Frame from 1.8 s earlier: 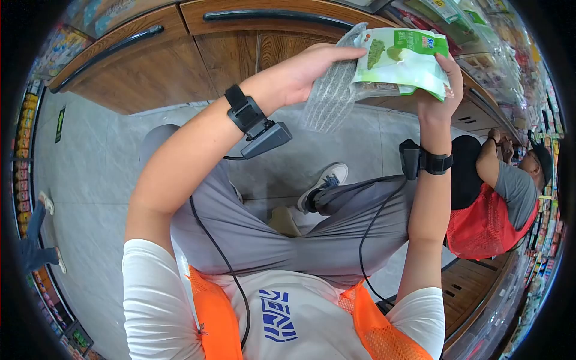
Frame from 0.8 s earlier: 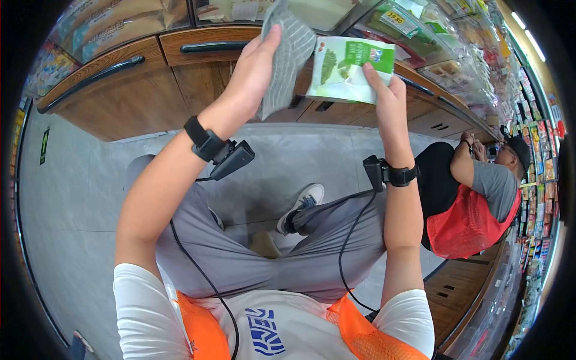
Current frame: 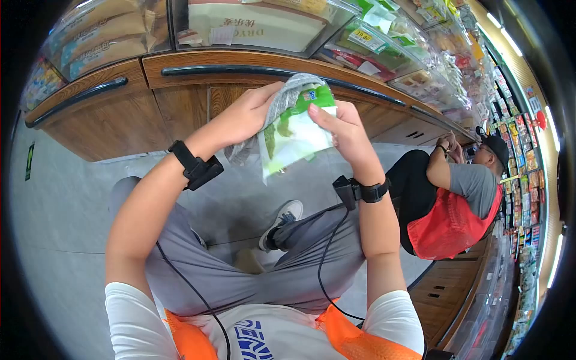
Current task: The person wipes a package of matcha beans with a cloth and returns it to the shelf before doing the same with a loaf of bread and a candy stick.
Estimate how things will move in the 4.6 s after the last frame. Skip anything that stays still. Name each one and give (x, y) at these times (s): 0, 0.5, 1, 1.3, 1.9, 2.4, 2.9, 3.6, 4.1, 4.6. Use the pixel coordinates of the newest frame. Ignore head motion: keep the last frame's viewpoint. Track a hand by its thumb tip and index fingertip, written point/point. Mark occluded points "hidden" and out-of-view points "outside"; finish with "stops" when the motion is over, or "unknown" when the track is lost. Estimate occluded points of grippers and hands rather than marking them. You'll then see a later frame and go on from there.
gray striped cloth: (275, 110) (279, 113) (273, 111) (277, 109) (280, 105) (277, 95) (268, 88) (264, 97) (256, 113) (256, 108)
green and white matcha package: (297, 131) (466, 32) (423, 14) (405, 19) hidden hidden hidden hidden hidden hidden
green and white matcha package: hidden hidden hidden hidden hidden (437, 4) (356, 77) (309, 102) (297, 108) (303, 101)
left hand: (286, 95)/(296, 91) (291, 83)/(300, 102) (284, 89)/(292, 108) (286, 88)/(293, 107) (284, 88)/(292, 101) (274, 82)/(280, 88) (253, 50)/(272, 55) (273, 56)/(283, 46) (270, 87)/(293, 65) (265, 77)/(260, 65)
right hand: (312, 109)/(299, 114) (486, 45)/(475, 49) (434, 16)/(438, 19) (415, 22)/(417, 19) (402, 22)/(392, 16) (459, 4)/(457, 6) (395, 66)/(383, 55) (327, 85)/(316, 90) (317, 88)/(308, 93) (326, 84)/(316, 88)

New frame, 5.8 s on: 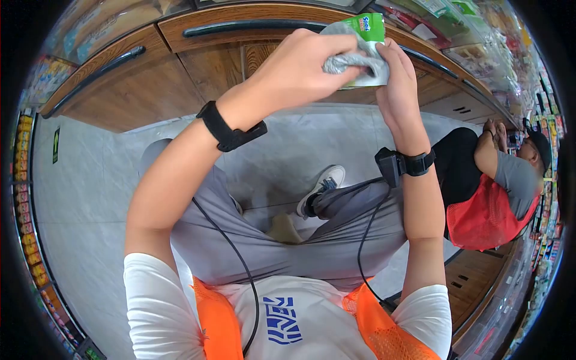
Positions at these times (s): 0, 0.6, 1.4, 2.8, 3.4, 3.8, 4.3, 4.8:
gray striped cloth: (351, 59) (342, 50) (315, 59) (318, 53) (306, 55) (309, 64) (309, 65) (321, 73)
green and white matcha package: (364, 47) (353, 78) (341, 73) (334, 83) (343, 76) (361, 63) (368, 60) (368, 56)
left hand: (362, 73)/(354, 61) (356, 60)/(336, 54) (335, 38)/(340, 33) (341, 41)/(336, 39) (331, 26)/(332, 34) (327, 40)/(323, 42) (321, 35)/(319, 43) (335, 46)/(336, 45)
right hand: (384, 46)/(373, 39) (375, 46)/(361, 36) (356, 57)/(339, 47) (353, 66)/(359, 68) (366, 54)/(366, 58) (393, 42)/(385, 51) (407, 45)/(395, 43) (402, 45)/(392, 44)

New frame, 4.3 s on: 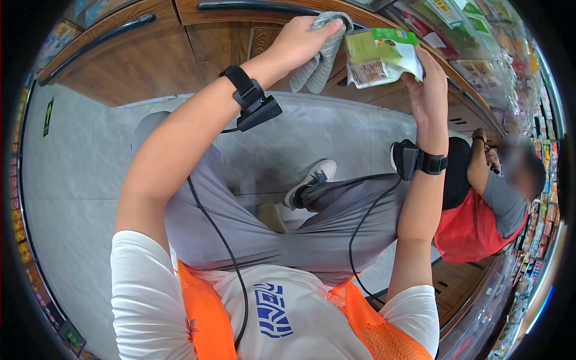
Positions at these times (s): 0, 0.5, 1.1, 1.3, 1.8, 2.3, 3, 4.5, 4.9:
gray striped cloth: (322, 54) (334, 63) (348, 54) (361, 45) (361, 33) (354, 31) (366, 86) (348, 76) (351, 75)
green and white matcha package: (382, 58) (382, 53) (377, 51) (379, 54) (414, 46) (395, 60) hidden hidden hidden
left hand: (340, 26)/(334, 34) (354, 39)/(352, 39) (367, 35)/(361, 36) (377, 41)/(366, 36) (365, 6)/(364, 14) (360, 34)/(375, 58) (378, 50)/(387, 78) (374, 30)/(385, 64) (374, 29)/(379, 54)
right hand: (422, 49)/(410, 45) (416, 48)/(407, 46) (389, 50)/(377, 52) (394, 47)/(382, 48) (433, 44)/(425, 41) (415, 44)/(400, 39) unknown

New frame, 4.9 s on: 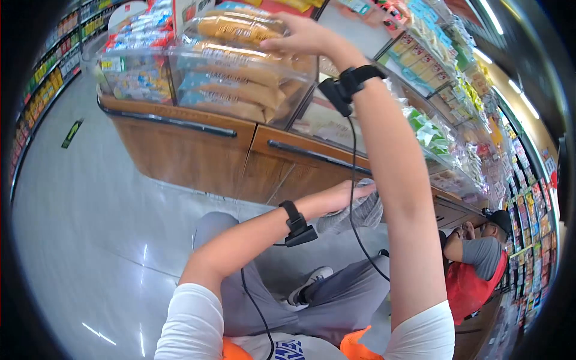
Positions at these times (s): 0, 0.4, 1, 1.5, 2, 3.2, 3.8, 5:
gray striped cloth: (360, 211) (346, 194) (331, 191) (345, 168) (370, 194) (364, 193) (359, 194) (351, 191)
twisted bread loaf in clear wrapper: (236, 29) (264, 20) (402, 149) (376, 184) (375, 177) (368, 189) (368, 181) (363, 181)
left hand: (374, 188)/(374, 197) (362, 165)/(371, 182) (342, 160)/(339, 177) (339, 140)/(353, 147) (373, 208)/(376, 163) (376, 185)/(375, 168) (371, 188)/(371, 175) (365, 180)/(363, 167)
right hand: (262, 47)/(271, 19) (301, 38)/(312, 10) (400, 177)/(385, 159) (374, 205)/(366, 187) (346, 212)/(369, 184) (345, 225)/(349, 198) (349, 223)/(349, 198) (346, 213)/(353, 192)

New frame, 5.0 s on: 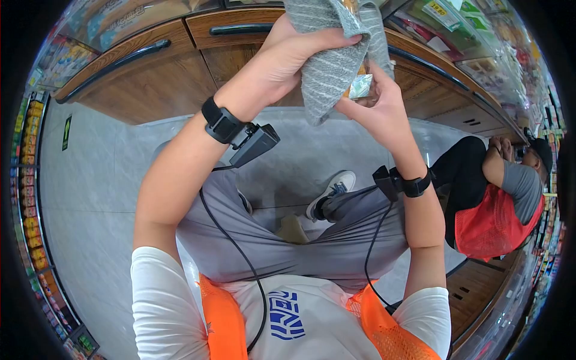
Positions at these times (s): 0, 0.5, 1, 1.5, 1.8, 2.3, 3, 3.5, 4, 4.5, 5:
gray striped cloth: (333, 61) (334, 56) (337, 65) (226, 26) (192, 45) (187, 62) (226, 72) (330, 137) (310, 126) (323, 123) (318, 125)
twisted bread loaf in clear wrapper: (356, 45) (346, 36) (333, 22) (299, 10) hidden hidden hidden hidden hidden hidden hidden
left hand: (351, 36)/(348, 20) (357, 43)/(354, 25) (360, 54)/(344, 24) outside (154, 4)/outside (152, 20)/(191, 9) (225, 33)/(261, 38) unknown
right hand: (333, 100)/(344, 66) (344, 94)/(353, 55) (341, 98)/(348, 60) (303, 111)/(305, 58) outside unknown

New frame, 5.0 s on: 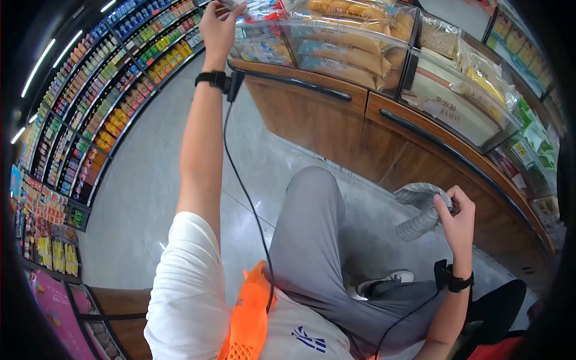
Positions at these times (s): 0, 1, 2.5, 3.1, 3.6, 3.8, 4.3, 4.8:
gray striped cloth: (421, 207) (446, 196) (470, 206) (494, 190) (485, 203) (478, 200) (469, 176) (461, 196)
blue and red candy stick: (230, 6) (420, 172) (452, 167) (459, 159) (459, 151) (460, 154) (454, 146) (462, 167)
left hand: (241, 8)/(231, 2) (431, 153)/(444, 159) (462, 155)/(472, 146) (461, 156)/(467, 151) (459, 148)/(466, 142) (462, 152)/(469, 145) (463, 154)/(470, 149) (457, 149)/(463, 152)
right hand: (438, 197)/(446, 207) (472, 178)/(467, 178) (496, 183)/(496, 178) (521, 192)/(522, 186) (506, 193)/(513, 183) (509, 195)/(517, 183) (480, 203)/(487, 172) (477, 204)/(480, 177)

